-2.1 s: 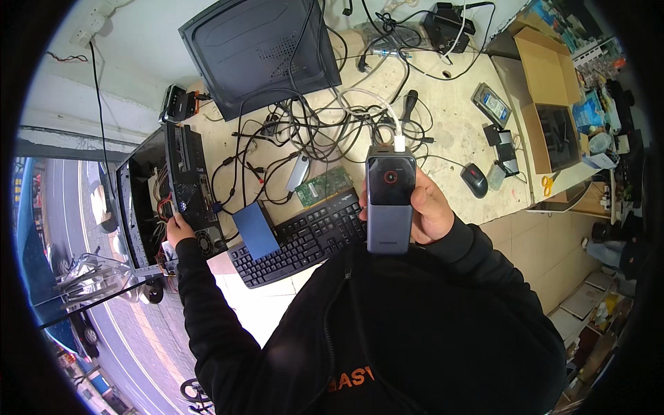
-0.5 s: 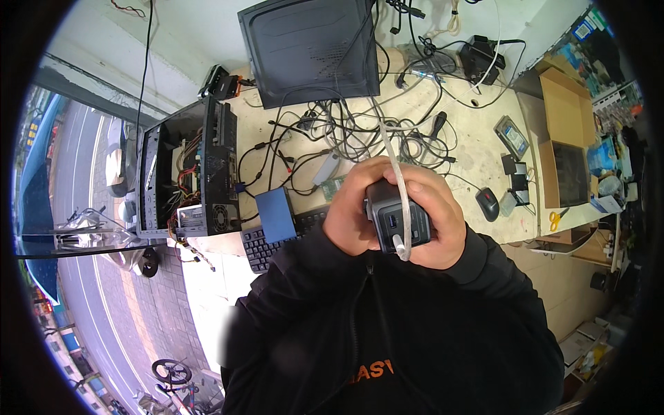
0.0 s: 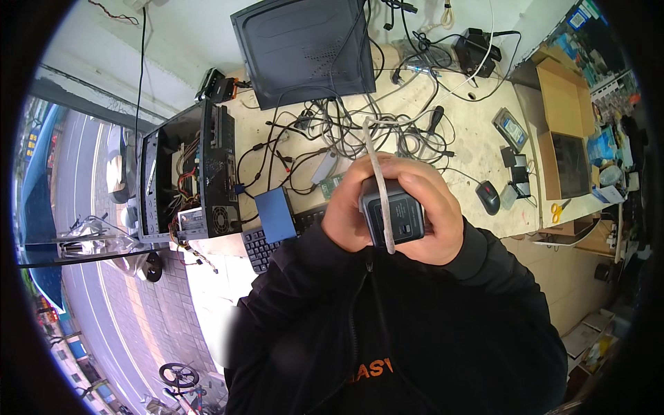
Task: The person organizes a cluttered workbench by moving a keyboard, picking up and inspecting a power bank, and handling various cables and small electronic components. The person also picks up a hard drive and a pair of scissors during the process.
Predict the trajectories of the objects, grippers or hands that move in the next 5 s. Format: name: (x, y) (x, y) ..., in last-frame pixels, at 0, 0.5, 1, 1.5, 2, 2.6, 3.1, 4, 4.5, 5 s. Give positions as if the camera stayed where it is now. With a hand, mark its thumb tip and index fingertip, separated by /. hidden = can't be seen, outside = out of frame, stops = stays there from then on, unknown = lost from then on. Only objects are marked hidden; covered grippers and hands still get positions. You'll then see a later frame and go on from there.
dark grey power bank: (393, 213) (395, 210) (393, 210) (392, 211) (390, 210) (388, 210) (387, 212) (396, 177) (398, 183) (390, 189)
white charging cable: (381, 185) (381, 185) (381, 185) (381, 185) (381, 185) (381, 185) (381, 185) (381, 185) (381, 185) (453, 132)
left hand: (401, 227)/(390, 166) (404, 217)/(393, 161) (401, 209)/(392, 162) (401, 229)/(389, 165) (402, 230)/(392, 168) (401, 231)/(389, 168) (402, 226)/(389, 167) (385, 207)/(358, 154) (384, 209)/(355, 158) (386, 213)/(367, 169)
right hand: (375, 231)/(397, 175) (376, 228)/(399, 171) (375, 228)/(398, 170) (372, 229)/(397, 169) (372, 230)/(396, 166) (372, 238)/(393, 164) (369, 242)/(392, 166) (430, 190)/(414, 116) (430, 199)/(414, 114) (431, 177)/(416, 162)

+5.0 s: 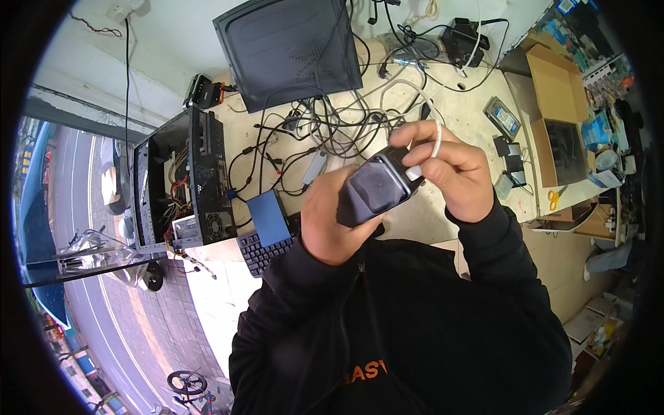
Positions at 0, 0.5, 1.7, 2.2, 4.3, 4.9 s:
dark grey power bank: (379, 188) (372, 189) (367, 193) (370, 190) (367, 186) (361, 184)
white charging cable: (439, 127) (522, 65) (470, 137) (461, 126) (371, 97) (371, 97)
left hand: (377, 212)/(354, 169) (362, 215)/(342, 174) (350, 205)/(329, 173) (350, 215)/(331, 173) (349, 210)/(325, 176) (365, 214)/(326, 170)
right hand: (419, 175)/(403, 160) (515, 105)/(484, 106) (433, 186)/(427, 174) (432, 172)/(427, 163) (403, 209)/(389, 134) (392, 203)/(384, 124)

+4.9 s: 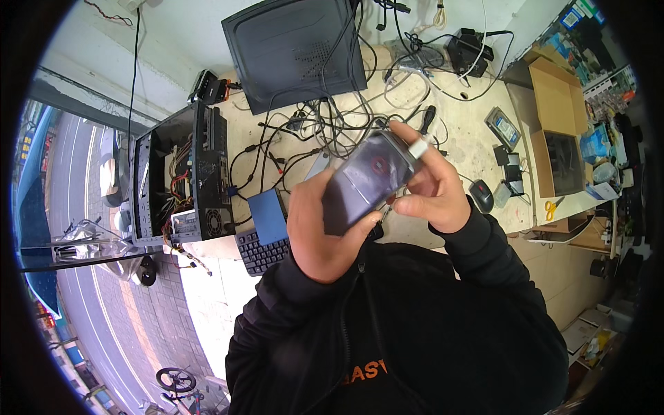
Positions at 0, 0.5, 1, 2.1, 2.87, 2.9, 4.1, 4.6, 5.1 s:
dark grey power bank: (367, 184) (360, 186) (361, 184) (368, 190) (450, 158) (453, 155) (458, 146) (448, 163) (452, 167)
left hand: (370, 214)/(333, 169) (319, 172)/(374, 178) (317, 166)/(374, 177) (322, 169)/(383, 179) (372, 124)/(445, 140) (373, 124)/(448, 140) (449, 197)/(404, 114) (443, 197)/(406, 153) (447, 196)/(414, 158)
right hand: (398, 203)/(391, 127) (387, 160)/(378, 131) (390, 164)/(381, 131) (398, 173)/(390, 131) (513, 163)/(503, 55) (522, 167)/(503, 55) (528, 167)/(461, 53) (518, 144)/(423, 60) (520, 151)/(426, 58)

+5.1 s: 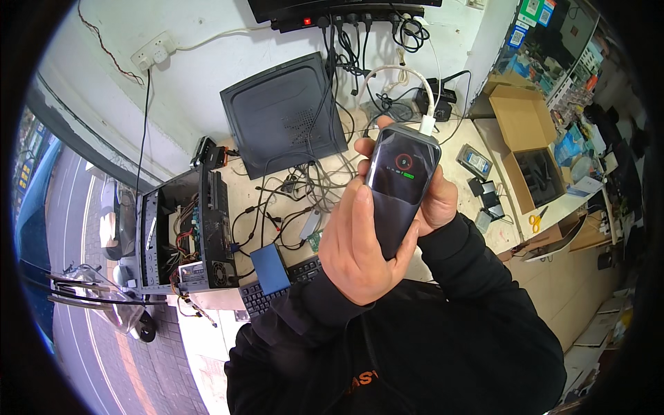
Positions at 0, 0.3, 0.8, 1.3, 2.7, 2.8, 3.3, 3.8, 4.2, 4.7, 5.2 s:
dark grey power bank: (398, 190) (399, 192) (400, 192) (392, 200) (386, 198) (387, 197) (386, 198) (386, 198) (380, 216) (376, 217) (385, 210)
white charging cable: (421, 76) (421, 76) (434, 82) (465, 43) (444, 77) (443, 77) (429, 85) (431, 84) (458, 82) (441, 109) (431, 101)
left hand: (405, 215)/(362, 183) (406, 227)/(353, 174) (392, 225)/(357, 181) (384, 229)/(355, 187) (380, 231)/(346, 190) (379, 230)/(346, 188) unknown
right hand: (443, 166)/(376, 120) (446, 170)/(377, 119) (437, 128)/(419, 129) (481, 85)/(463, 88) (443, 117)/(427, 114) (440, 119)/(424, 116) (426, 128)/(413, 125) (428, 128)/(414, 126) (443, 151)/(430, 138) (434, 180)/(416, 170) (422, 155)/(410, 153)

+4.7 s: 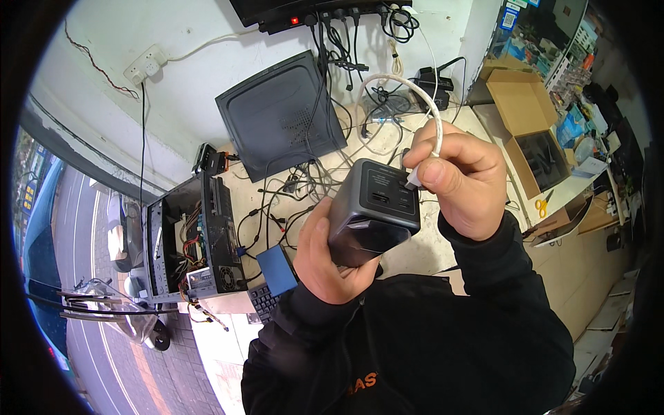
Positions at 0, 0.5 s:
left hand: (375, 242)/(321, 209) (376, 239)/(336, 196)
right hand: (424, 173)/(407, 163) (413, 146)/(401, 146)

